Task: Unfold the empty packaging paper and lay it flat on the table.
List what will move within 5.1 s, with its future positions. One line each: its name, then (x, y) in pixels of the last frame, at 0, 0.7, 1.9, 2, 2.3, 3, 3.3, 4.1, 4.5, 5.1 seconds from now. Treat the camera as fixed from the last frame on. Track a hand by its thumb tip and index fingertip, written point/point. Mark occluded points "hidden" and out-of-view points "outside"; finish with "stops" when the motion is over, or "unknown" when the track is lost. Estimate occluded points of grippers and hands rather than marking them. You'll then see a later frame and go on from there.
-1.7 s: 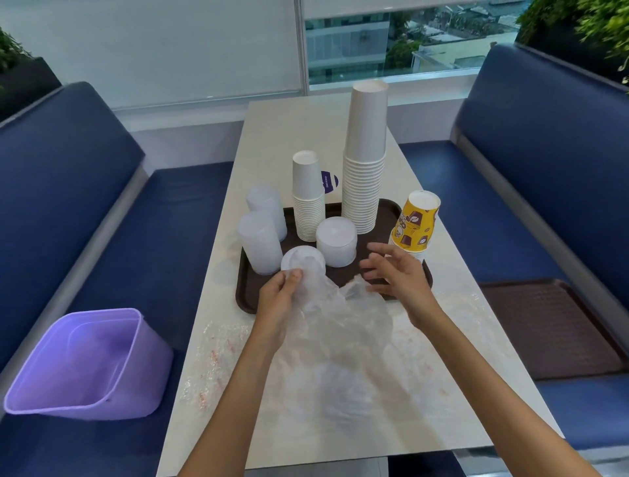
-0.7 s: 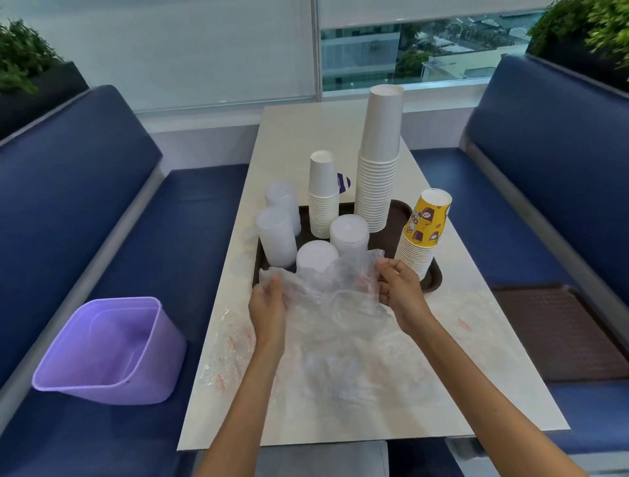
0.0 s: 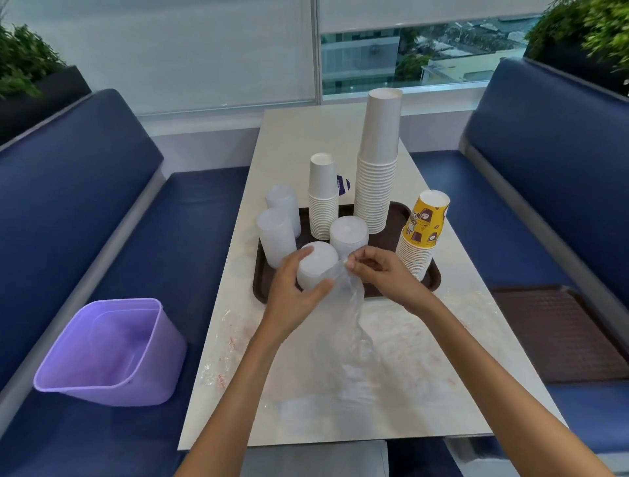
clear plastic packaging bag: (334, 329) (323, 308) (343, 318) (339, 318) (333, 319) (343, 308) (341, 331) (352, 352) (353, 362) (359, 358)
left hand: (332, 276)/(319, 252) (286, 238)/(286, 259) (303, 252)/(307, 259) (296, 252)/(301, 258) (290, 255)/(299, 255) (260, 258)/(269, 266) (263, 276)/(269, 289) (282, 318)/(277, 326) (294, 339)/(276, 326) (285, 361)/(293, 349)
right hand: (345, 262)/(343, 265) (364, 259)/(354, 257) (401, 256)/(387, 279) (408, 267)/(397, 298) (390, 279)/(374, 313) (435, 242)/(410, 244) (394, 285)/(388, 286) (401, 314)/(413, 297) (403, 333)/(418, 313) (432, 336)/(438, 350)

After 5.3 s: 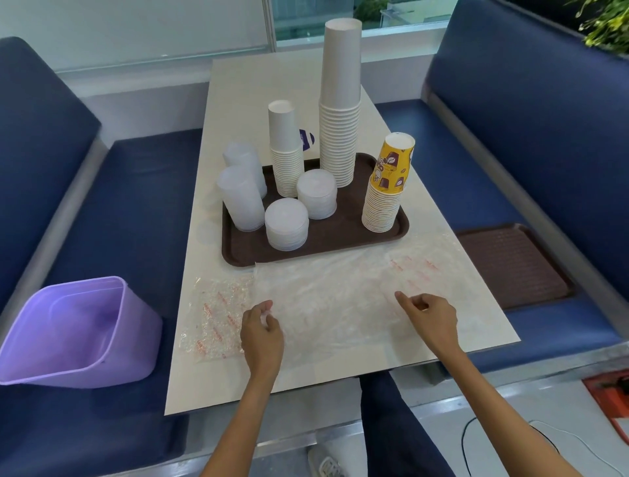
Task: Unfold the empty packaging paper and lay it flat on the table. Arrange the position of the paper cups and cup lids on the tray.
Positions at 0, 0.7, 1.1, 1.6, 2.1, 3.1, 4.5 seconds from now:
left hand: (265, 315)/(270, 302) (274, 323)/(271, 309) (278, 297)/(273, 286) (285, 292)/(281, 286) (293, 290)/(280, 283) (299, 316)/(289, 302) (335, 234)/(338, 234)
right hand: (399, 294)/(410, 319) (399, 295)/(406, 299) (356, 278)/(351, 269) (297, 295)/(290, 283) (336, 285)/(338, 259) (313, 316)/(311, 300) (380, 220)/(412, 194)

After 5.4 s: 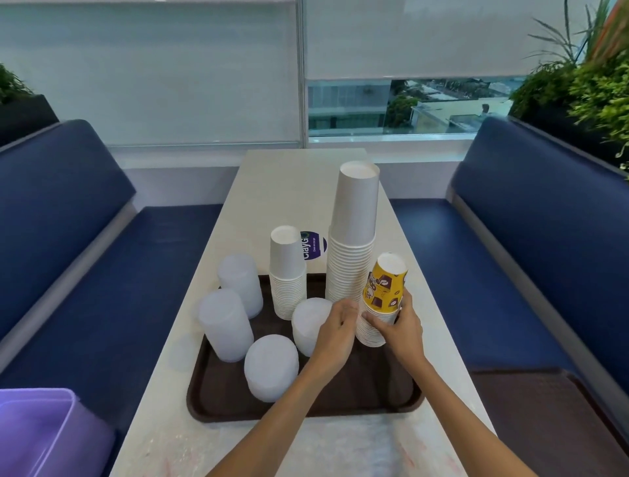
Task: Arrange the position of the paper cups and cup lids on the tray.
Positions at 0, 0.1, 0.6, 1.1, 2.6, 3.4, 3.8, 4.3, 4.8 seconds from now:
short stack of plastic lids: (271, 367) (271, 367) (271, 367) (271, 367) (274, 365) (295, 340) (287, 334) stops
short stack of plastic lids: (310, 325) (310, 325) (310, 325) (330, 333) (368, 350) (343, 342) (335, 334) stops
left hand: (353, 302)/(355, 297) (345, 294)/(346, 289) (306, 300)/(294, 288) (327, 319)/(314, 302) (273, 361)/(253, 354) (295, 339)/(272, 334) (288, 332)/(263, 330) (312, 252)/(288, 214) (370, 225)/(340, 201)
right hand: (361, 313)/(391, 285) (359, 308)/(387, 280) (374, 320)/(400, 309) (348, 331)/(356, 322) (374, 343)/(387, 335) (346, 339)/(362, 330) (345, 331)/(358, 326) (361, 299)/(397, 270) (360, 304)/(384, 272)

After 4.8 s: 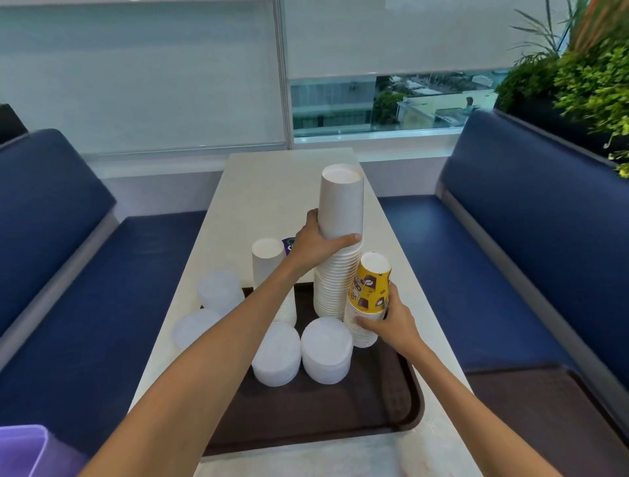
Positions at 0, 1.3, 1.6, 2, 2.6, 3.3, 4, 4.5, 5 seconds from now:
yellow patterned paper cup stack: (368, 298) (421, 289) (401, 269) (316, 246) (297, 261) (299, 273) stops
tall white paper cup stack: (338, 243) (365, 245) (367, 242) (367, 242) (367, 242) (367, 242) (367, 242) (345, 244) (342, 244)
short white paper cup stack: (271, 275) (271, 275) (271, 275) (272, 283) (257, 278) stops
left hand: (358, 233)/(325, 208) (384, 234)/(352, 208) (328, 223)/(310, 187) (282, 270)/(281, 231) (265, 261)/(263, 221) (260, 267)/(265, 225) (259, 270)/(265, 228) (256, 265)/(264, 225) (260, 268)/(261, 215)
right hand: (352, 316)/(375, 280) (384, 333)/(413, 290) (355, 321)/(382, 271) (299, 300)/(320, 251) (289, 303)/(306, 266) (289, 305)/(308, 265) (363, 301)/(391, 263) (333, 290)/(359, 256) (329, 292)/(359, 256)

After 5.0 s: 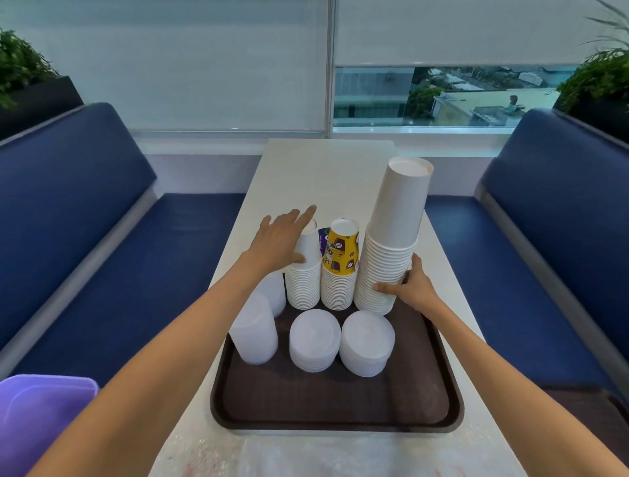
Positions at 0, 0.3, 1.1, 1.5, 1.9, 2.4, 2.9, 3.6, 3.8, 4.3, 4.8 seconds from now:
short stack of plastic lids: (367, 342) (367, 342) (367, 342) (366, 345) (360, 334) (358, 327) stops
tall translucent plastic lid stack: (253, 329) (253, 329) (283, 370) (283, 370) (283, 370) (283, 370) (316, 375) (363, 378) stops
tall translucent plastic lid stack: (271, 293) (271, 293) (271, 293) (271, 293) (271, 293) (271, 293) (271, 293) (271, 293) (271, 293) (265, 285) (253, 323)
left hand: (306, 255)/(311, 202) (268, 260)/(248, 229) (301, 373)/(284, 318) (268, 316)/(267, 327) (305, 328)/(299, 333) (269, 313)/(269, 331) (290, 345)/(302, 369) (270, 322)/(266, 331) (241, 277)/(223, 283) (271, 259)/(255, 259) (254, 295)/(244, 294)
right hand: (372, 286)/(404, 253) (387, 293)/(407, 284) (383, 336)/(400, 329) (371, 336)/(389, 330) (364, 328)/(381, 320) (376, 321)/(391, 325) (385, 350)/(376, 359) (403, 337)/(386, 351) (399, 326)/(390, 336) (380, 313)/(385, 313) (385, 328)/(384, 326)

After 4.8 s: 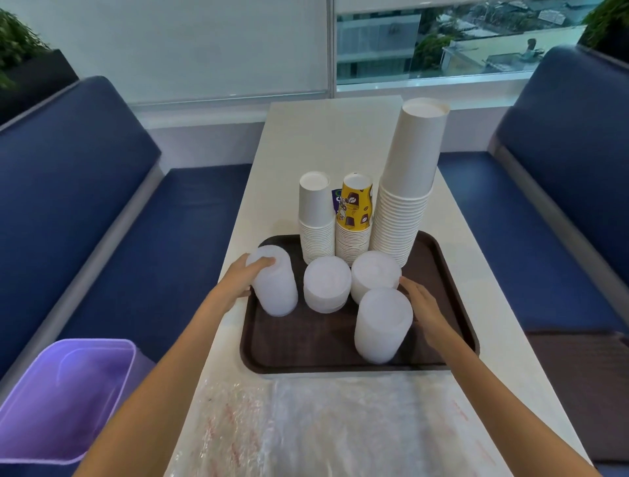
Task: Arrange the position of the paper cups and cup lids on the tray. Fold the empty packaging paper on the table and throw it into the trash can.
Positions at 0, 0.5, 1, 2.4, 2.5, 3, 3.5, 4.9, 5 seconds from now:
tall translucent plastic lid stack: (273, 280) (309, 326) (334, 325) (330, 324) (330, 324) (330, 324) (332, 324) (336, 328) (336, 328)
left hand: (273, 254)/(262, 254) (311, 305)/(303, 299) (322, 301)/(318, 301) (244, 336)/(241, 338) (244, 336)/(241, 338) (272, 303)/(274, 303) (322, 305)/(320, 306) (277, 366)/(279, 358) (268, 386)/(270, 379)
right hand: (401, 279)/(400, 279) (405, 296)/(395, 300) (402, 297)/(391, 303) (465, 324)/(467, 324) (466, 325)/(467, 324) (433, 300)/(427, 310) (395, 299)/(386, 303) (415, 361)/(408, 362) (390, 382)/(388, 382)

